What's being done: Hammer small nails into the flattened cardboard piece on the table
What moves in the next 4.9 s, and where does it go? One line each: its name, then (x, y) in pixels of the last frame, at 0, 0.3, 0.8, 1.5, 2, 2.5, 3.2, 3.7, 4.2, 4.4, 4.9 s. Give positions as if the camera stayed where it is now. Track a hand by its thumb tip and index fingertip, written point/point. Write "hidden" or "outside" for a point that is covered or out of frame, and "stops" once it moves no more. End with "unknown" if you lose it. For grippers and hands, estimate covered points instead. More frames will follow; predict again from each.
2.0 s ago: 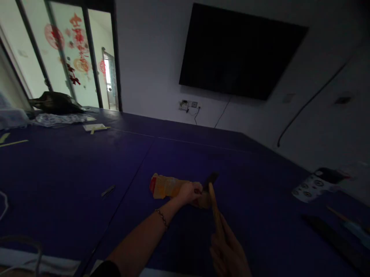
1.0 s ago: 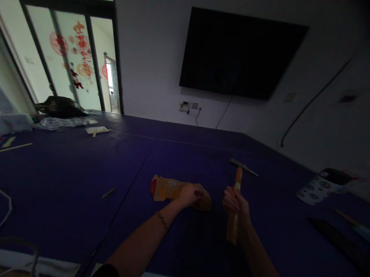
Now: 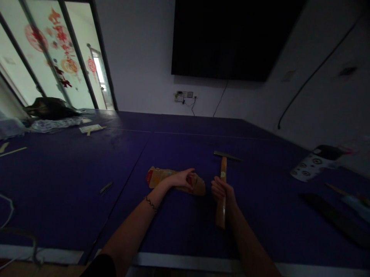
wooden-handled hammer: (223, 185) (223, 185) (220, 185) (220, 186) (217, 186) (216, 187) (213, 190) (210, 202) (211, 204) (208, 211) (213, 204)
small metal nail: hidden hidden hidden hidden (172, 174) (194, 183) stops
left hand: (193, 192)/(197, 170) (181, 186)/(186, 170) (113, 188)/(114, 189) (103, 196)/(107, 197) (169, 176)/(169, 179) (193, 185)/(191, 184) (193, 186)/(192, 187) stops
right hand: (217, 180)/(222, 186) (216, 181)/(221, 185) (214, 182)/(217, 185) (212, 181)/(216, 184) (209, 182)/(214, 184) (209, 183)/(211, 186) (205, 184)/(208, 186) (201, 200)/(206, 212) (201, 207)/(206, 220) (199, 212)/(205, 224) (205, 204)/(211, 217)

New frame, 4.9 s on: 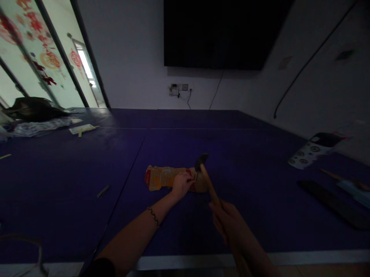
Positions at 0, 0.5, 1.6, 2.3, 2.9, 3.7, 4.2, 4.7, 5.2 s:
wooden-handled hammer: (216, 202) (219, 195) (221, 197) (222, 183) (221, 183) (221, 184) (220, 185) stops
small metal nail: hidden hidden hidden hidden hidden hidden (106, 197) (127, 187) (147, 177)
left hand: (194, 182)/(194, 183) (197, 183)/(194, 182) (199, 182)/(196, 182) (193, 183)/(187, 169) (118, 204)/(113, 196) (119, 204)/(116, 197) (119, 204)/(119, 199) (105, 201)/(110, 201) (147, 179)/(149, 179)
right hand: (207, 202)/(214, 215) (210, 198)/(216, 212) (211, 198)/(216, 211) (218, 174)/(220, 183) (215, 174)/(219, 183) (216, 177)/(219, 183) (214, 177)/(218, 183) stops

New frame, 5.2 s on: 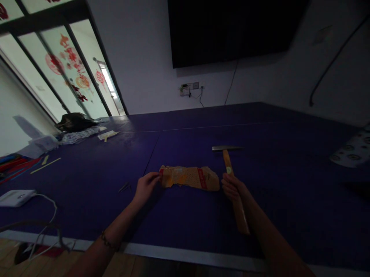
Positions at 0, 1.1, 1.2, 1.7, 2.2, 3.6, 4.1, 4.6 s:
wooden-handled hammer: (232, 184) (231, 185) (231, 185) (221, 199) (220, 200) (234, 184) (232, 184) (231, 186)
small metal nail: (160, 175) (204, 179) (204, 180) (204, 180) (205, 180) hidden hidden hidden
left hand: (160, 177)/(162, 177) (204, 181)/(204, 181) (203, 181)/(204, 182) (204, 182)/(205, 184) (204, 183)/(206, 184) (202, 176)/(200, 172) (134, 188)/(130, 190) (132, 185)/(131, 189)
right hand: (225, 176)/(230, 183) (224, 177)/(229, 184) (224, 177)/(229, 184) (211, 200)/(219, 210) (210, 205)/(215, 214) (228, 177)/(233, 184) (225, 177)/(230, 184) (224, 176)/(229, 184)

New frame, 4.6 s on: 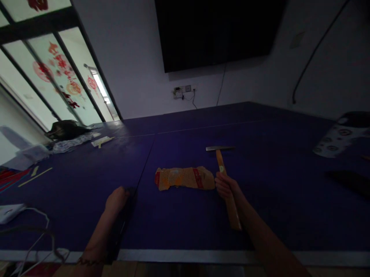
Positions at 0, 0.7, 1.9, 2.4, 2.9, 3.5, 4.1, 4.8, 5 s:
wooden-handled hammer: (225, 183) (225, 184) (222, 185) (223, 186) (222, 185) (220, 187) (220, 188) (210, 195) (209, 198)
small metal nail: hidden hidden hidden hidden (178, 179) (196, 180) stops
left hand: (128, 191)/(128, 194) (190, 180)/(190, 181) (122, 206)/(123, 210) unknown
right hand: (218, 174)/(224, 182) (218, 175)/(224, 183) (212, 177)/(220, 186) (213, 176)/(221, 186) (212, 176)/(220, 184) (210, 179)/(218, 188) (211, 178)/(218, 187) (202, 203)/(208, 209) (203, 207)/(209, 212)

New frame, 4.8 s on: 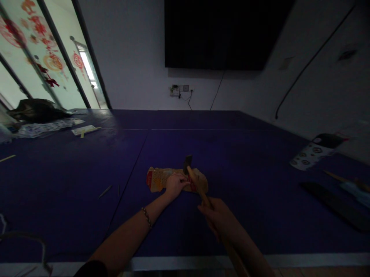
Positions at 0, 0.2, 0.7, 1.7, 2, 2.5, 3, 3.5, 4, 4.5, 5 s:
wooden-handled hammer: (205, 199) (203, 202) (204, 201) (220, 186) (218, 186) (219, 189) (218, 188) (216, 189) (214, 190) stops
small metal nail: (119, 190) (119, 190) (119, 190) (119, 190) (119, 190) (120, 189) (121, 188) (143, 183) (185, 179) stops
left hand: (189, 183)/(188, 183) (190, 183)/(188, 183) (190, 183)/(188, 183) (190, 184)/(187, 178) (189, 184)/(186, 177) (136, 186)/(131, 188) (121, 193)/(118, 198) (143, 185)/(143, 187) (183, 179)/(183, 181) (184, 180)/(185, 182) (185, 182)/(186, 184)
right hand: (196, 207)/(202, 213) (197, 210)/(203, 216) (196, 210)/(200, 215) (216, 177)/(219, 186) (214, 178)/(217, 185) (214, 179)/(218, 188) (213, 179)/(217, 187) (211, 180)/(215, 188) (207, 180)/(212, 188) stops

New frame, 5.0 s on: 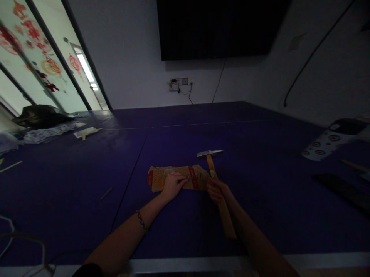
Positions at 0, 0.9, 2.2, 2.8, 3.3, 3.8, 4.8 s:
wooden-handled hammer: (217, 190) (200, 205) (217, 198) (216, 196) (226, 181) (220, 185) (219, 187)
left hand: (188, 181)/(188, 182) (187, 182)/(188, 183) (187, 182)/(188, 184) (187, 182)/(188, 183) (188, 182)/(188, 181) (121, 188)/(125, 182) (110, 203)/(116, 198)
right hand: (209, 179)/(215, 187) (194, 212)/(199, 219) (205, 205)/(210, 214) (204, 196)/(208, 203) (221, 172)/(227, 182) (211, 176)/(213, 183) (212, 180)/(218, 188)

